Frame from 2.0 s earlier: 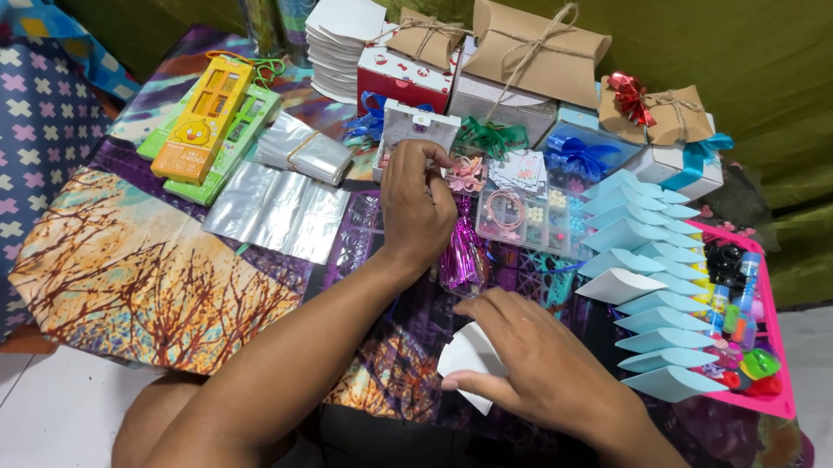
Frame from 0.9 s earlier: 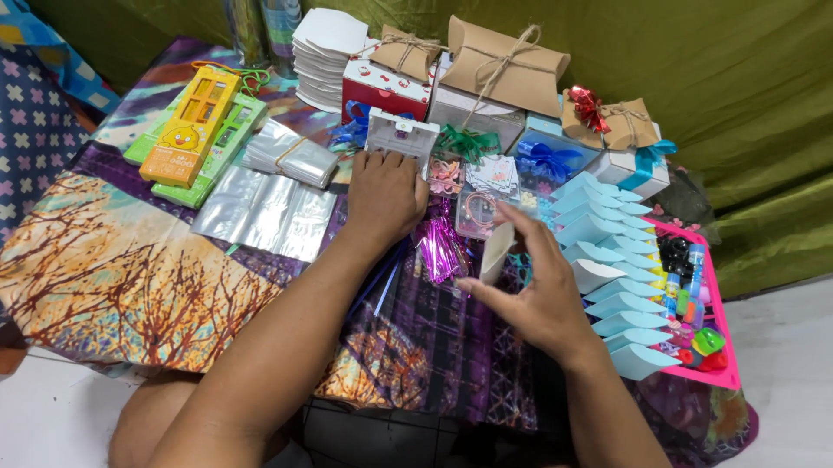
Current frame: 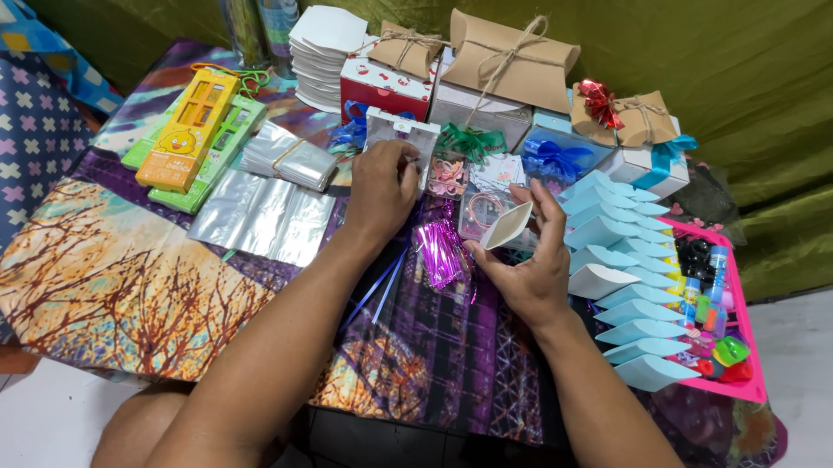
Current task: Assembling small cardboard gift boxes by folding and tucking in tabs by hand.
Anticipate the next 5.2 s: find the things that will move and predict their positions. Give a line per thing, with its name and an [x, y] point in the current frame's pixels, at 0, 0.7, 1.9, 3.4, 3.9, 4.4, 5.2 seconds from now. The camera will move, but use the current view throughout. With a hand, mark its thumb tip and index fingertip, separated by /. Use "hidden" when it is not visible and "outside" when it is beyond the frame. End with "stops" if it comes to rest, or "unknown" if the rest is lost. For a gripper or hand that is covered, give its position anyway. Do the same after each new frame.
small white pillow box: [508, 227] [497, 225] [494, 229] [493, 229] [509, 221] [458, 186] [462, 202]
thin pink bracelet: [484, 209] [484, 209] [484, 209] hidden hidden [486, 210] [501, 217]
left hand: [410, 168]/[416, 157] [482, 204]/[497, 198] [417, 179]/[422, 169] [507, 211]/[511, 180] [517, 275]/[513, 165] [484, 215]/[469, 156] [441, 219]/[460, 169]
right hand: [466, 243]/[538, 182] [466, 244]/[513, 186] [463, 249]/[514, 187] [464, 247]/[508, 187] [470, 248]/[521, 188] [491, 232]/[496, 199] [522, 213]/[526, 207]

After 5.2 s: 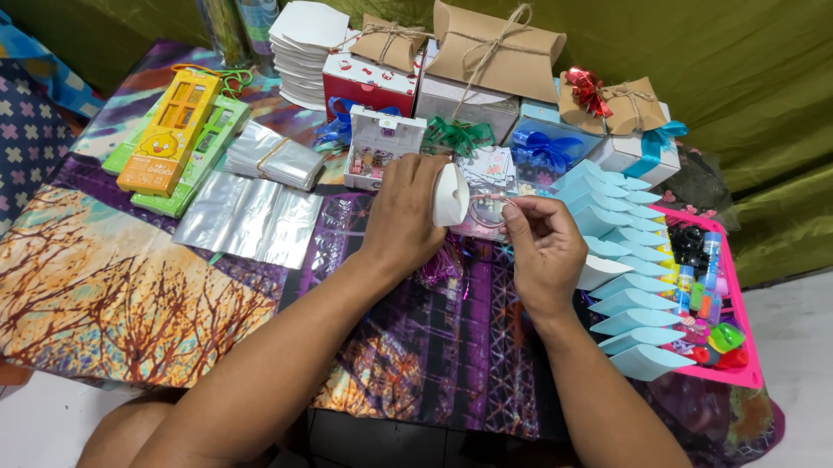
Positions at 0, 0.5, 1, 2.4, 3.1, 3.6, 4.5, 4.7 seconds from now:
small white pillow box: [449, 196] [457, 208] [458, 203] [461, 195] [459, 207] [461, 211] [462, 222] [462, 222]
thin pink bracelet: [489, 211] [483, 208] [467, 202] hidden hidden hidden hidden hidden
left hand: [429, 214]/[445, 164] [434, 215]/[459, 172] [454, 220]/[460, 168] [494, 216]/[453, 158] [474, 232]/[480, 174] [481, 230]/[490, 176] [484, 240]/[503, 187] [490, 242]/[496, 178]
right hand: [510, 206]/[514, 200] [500, 209]/[508, 191] [479, 231]/[500, 184] [485, 225]/[496, 200] [443, 254]/[483, 187] [450, 243]/[491, 187] [455, 245]/[476, 211] [455, 241]/[478, 211]

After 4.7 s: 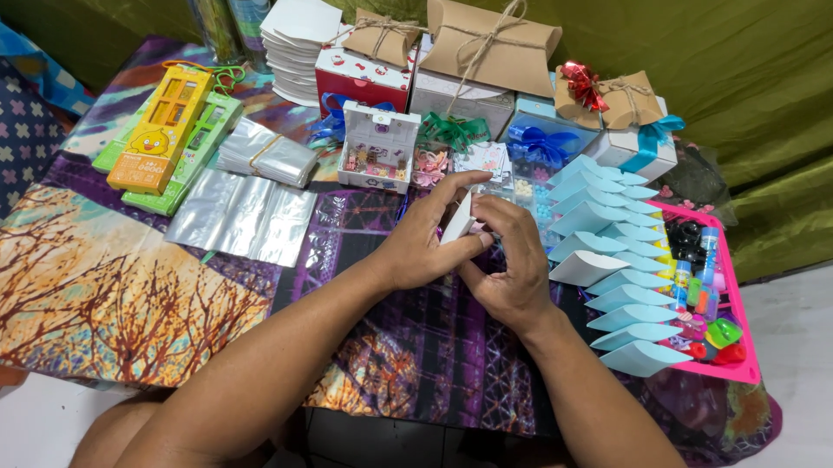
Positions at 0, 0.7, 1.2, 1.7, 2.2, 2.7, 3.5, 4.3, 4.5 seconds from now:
left hand: [486, 240]/[492, 174] [483, 233]/[492, 183] [485, 237]/[490, 186] [485, 237]/[489, 188] [488, 233]/[492, 179] [482, 229]/[475, 166] [489, 220]/[495, 195] [483, 239]/[471, 203] [475, 238]/[471, 207]
right hand: [451, 239]/[474, 208] [453, 235]/[473, 204] [454, 234]/[473, 205] [450, 235]/[472, 206] [457, 231]/[475, 204] [463, 229]/[492, 181] [455, 231]/[474, 200] [495, 220]/[501, 196] [483, 222]/[514, 188]

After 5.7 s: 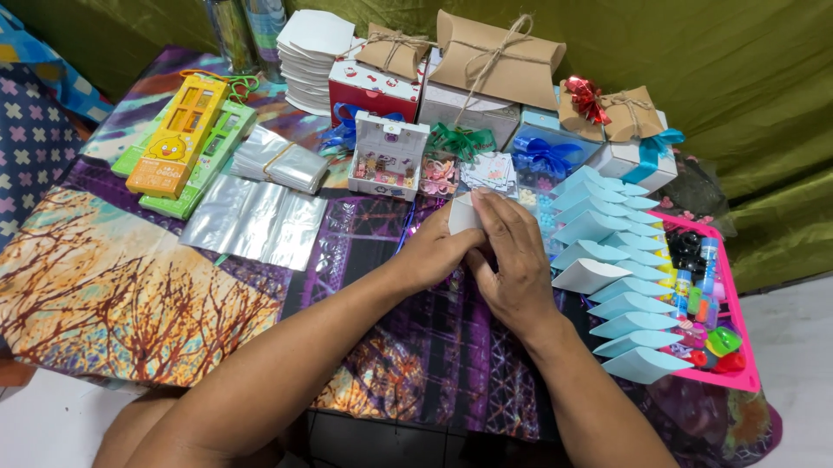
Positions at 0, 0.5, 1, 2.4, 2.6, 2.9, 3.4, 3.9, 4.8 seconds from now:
small white pillow box: [466, 214] [467, 227] [464, 213] [475, 235] [476, 237] [456, 213] [465, 212] [496, 240] [517, 220]
left hand: [489, 235]/[497, 222] [479, 245]/[502, 220] [464, 231]/[486, 184] [479, 243]/[490, 198] [479, 241]/[499, 203] [463, 228]/[471, 189] [470, 218]/[468, 195] [491, 255]/[494, 223] [513, 233]/[526, 202]
right hand: [464, 240]/[474, 193] [457, 245]/[469, 209] [494, 225]/[509, 190] [468, 246]/[475, 216] [494, 218]/[486, 227] [497, 221]/[480, 228] [494, 242]/[503, 223] [508, 254]/[516, 234] [472, 273]/[478, 264]

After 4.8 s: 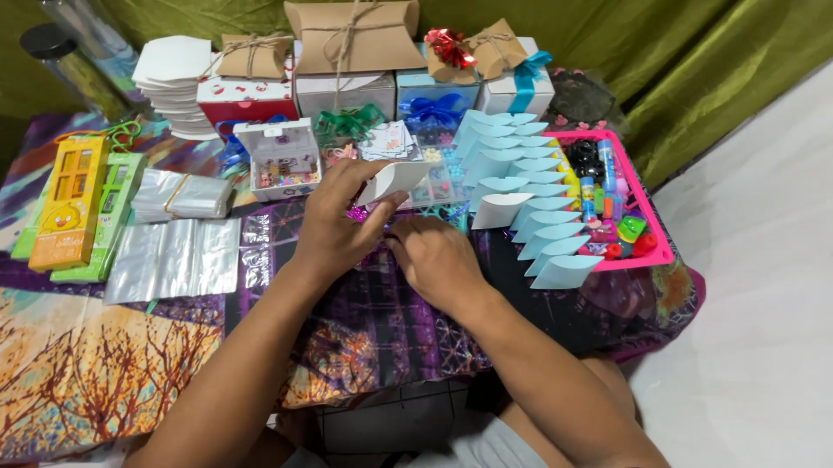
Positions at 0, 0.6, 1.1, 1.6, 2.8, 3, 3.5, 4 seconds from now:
small white pillow box: [394, 181] [504, 204] stops
left hand: [396, 193]/[394, 162] [483, 223]/[490, 194] [469, 220]/[479, 192] [450, 244]/[446, 228] [446, 246]/[433, 243] [445, 247]/[434, 241] [443, 244]/[434, 237] [451, 243]/[441, 233]
right hand: [386, 241]/[392, 232] [407, 255]/[411, 256] [431, 238]/[435, 241] [413, 238]/[417, 241] [396, 243]/[406, 249] [403, 243]/[415, 250] [406, 244]/[419, 251] [388, 242]/[409, 257]

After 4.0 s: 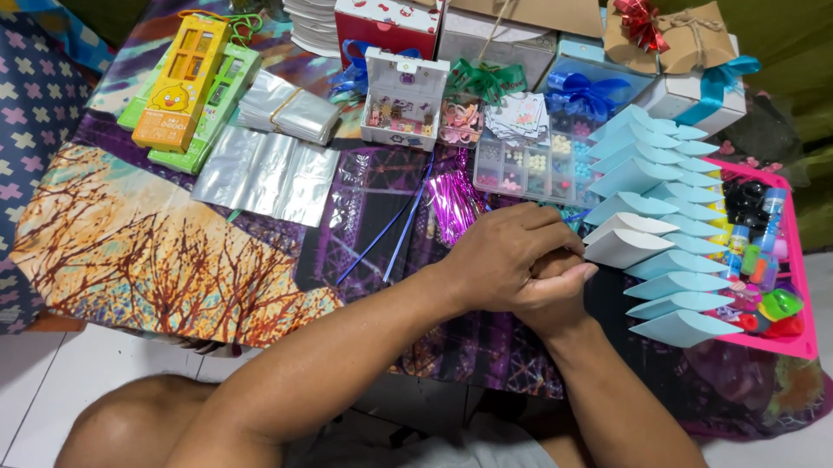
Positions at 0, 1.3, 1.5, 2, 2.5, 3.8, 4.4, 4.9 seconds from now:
small white pillow box: hidden outside outside outside hidden [515, 204] [529, 215] [509, 212]
left hand: [591, 270]/[578, 252] [310, 10]/outside [285, 4]/outside outside outside [495, 198]/[493, 178] [529, 256]/[519, 163] [527, 272]/[523, 175]
right hand: [493, 235]/[511, 259] [487, 240]/[507, 269] [486, 240]/[506, 268] [485, 241]/[506, 270] [484, 240]/[504, 270] [539, 212]/[535, 204] [483, 252]/[547, 178] [482, 258]/[510, 181]

